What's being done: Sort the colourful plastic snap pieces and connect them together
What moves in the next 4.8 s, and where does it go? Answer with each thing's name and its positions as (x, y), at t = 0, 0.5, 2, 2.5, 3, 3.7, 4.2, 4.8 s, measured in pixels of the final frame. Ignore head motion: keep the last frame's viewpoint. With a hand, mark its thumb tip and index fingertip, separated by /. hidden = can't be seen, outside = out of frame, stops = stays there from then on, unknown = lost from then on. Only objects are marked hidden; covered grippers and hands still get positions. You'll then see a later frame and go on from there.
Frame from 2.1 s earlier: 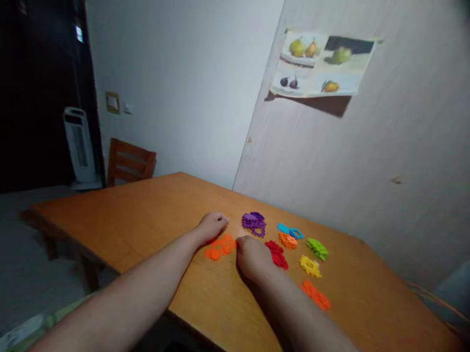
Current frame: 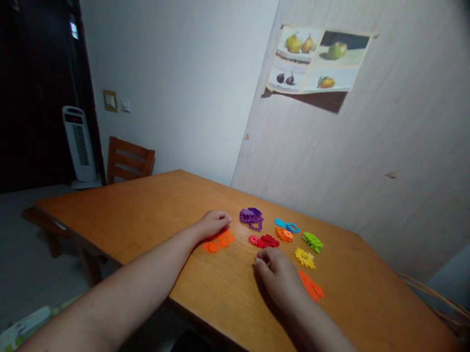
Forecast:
light orange round snap piece: (287, 234) (287, 234) (287, 234) (287, 234) hidden hidden (287, 236) (316, 276)
right hand: (260, 260)/(259, 264) (234, 244)/(235, 244) (311, 275)/(316, 284) (267, 243)/(265, 245) unknown

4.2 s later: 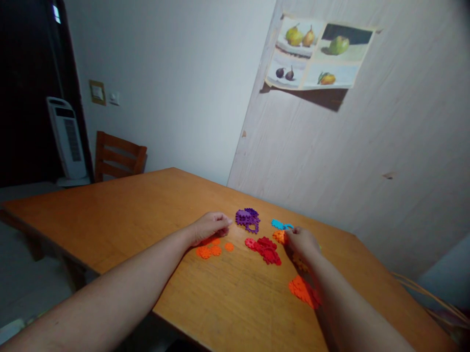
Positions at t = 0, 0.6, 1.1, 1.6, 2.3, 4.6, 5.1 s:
light orange round snap piece: (284, 238) (314, 281) (310, 284) stops
large orange gear stack: (278, 237) (278, 237) (278, 237) (278, 237) (278, 237) (321, 282) (324, 282)
left hand: (234, 222)/(229, 227) (233, 222)/(229, 227) (232, 221)/(228, 225) (233, 222)/(227, 226) (278, 231)/(270, 231) (272, 234)/(269, 232) (243, 217)/(239, 220)
right hand: (287, 232)/(290, 240) (315, 269)/(322, 282) (310, 280)/(314, 286) (320, 263)/(325, 277) (320, 259)/(325, 275) (327, 286)/(330, 282) unknown

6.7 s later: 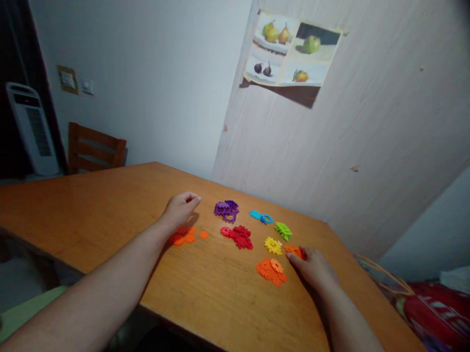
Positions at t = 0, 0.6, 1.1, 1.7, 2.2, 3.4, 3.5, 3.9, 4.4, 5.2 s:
left hand: (204, 198)/(200, 204) (203, 202)/(200, 207) (206, 230)/(205, 227) (219, 240)/(217, 238) (263, 248)/(262, 249) (193, 232)/(192, 228) (198, 229)/(198, 227) (252, 253)/(253, 254) (235, 243)/(237, 243) (202, 237)/(199, 238)
right hand: (289, 254)/(298, 252) (309, 246)/(305, 257) unknown

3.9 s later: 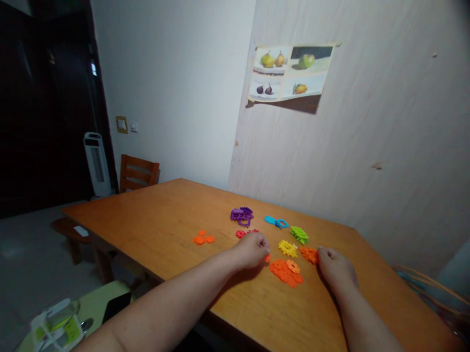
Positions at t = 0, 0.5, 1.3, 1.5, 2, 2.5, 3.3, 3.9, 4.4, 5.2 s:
left hand: (266, 254)/(267, 255) (250, 244)/(251, 244) (220, 238)/(218, 239) (241, 246)/(240, 250) (265, 253)/(267, 253) (208, 231)/(208, 230) (208, 238)/(203, 237) (259, 250)/(256, 249) (253, 242)/(253, 243) (211, 242)/(209, 240)

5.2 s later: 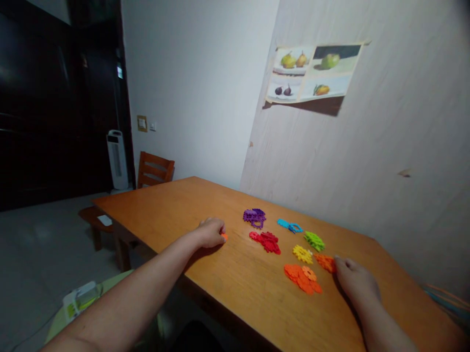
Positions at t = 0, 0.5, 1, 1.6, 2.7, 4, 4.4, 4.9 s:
small orange disc: (225, 237) (278, 263) hidden hidden hidden hidden hidden hidden
small orange disc: hidden (214, 237) (214, 237) (217, 237) (212, 236) (285, 265) stops
left hand: (224, 240)/(222, 238) (279, 258)/(277, 258) (259, 242)/(259, 243) (215, 242)/(214, 242) (265, 250)/(263, 249) (289, 263)/(285, 263) (263, 244)/(263, 244) (214, 240)/(212, 236)

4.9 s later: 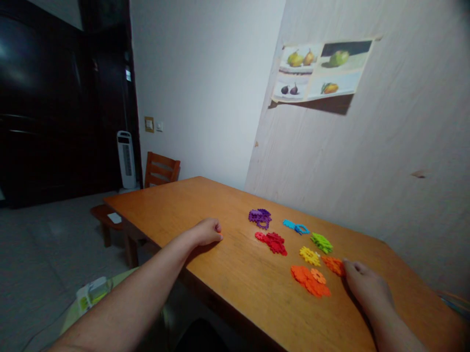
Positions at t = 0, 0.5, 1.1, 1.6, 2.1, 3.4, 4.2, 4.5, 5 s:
pile of orange discs: (311, 282) (311, 282) (311, 282) (311, 282) (311, 282) (311, 282) (296, 274) (295, 274) (286, 274)
small orange disc: (221, 235) (234, 241) (255, 251) hidden hidden hidden hidden hidden hidden
left hand: (220, 239)/(218, 235) (220, 238)/(218, 235) (253, 246)/(251, 245) (297, 248)/(295, 247) (280, 223)/(279, 228) (252, 202)/(252, 209) (292, 255)/(292, 245) (284, 250)/(286, 249) (274, 244)/(276, 245)
right hand: (343, 260)/(343, 272) (344, 260)/(346, 276) (344, 258)/(344, 274) (347, 257)/(347, 274) (310, 265)/(320, 274) (318, 279)/(320, 274) (298, 266)/(292, 260) (294, 270)/(288, 261) (281, 277)/(276, 262)

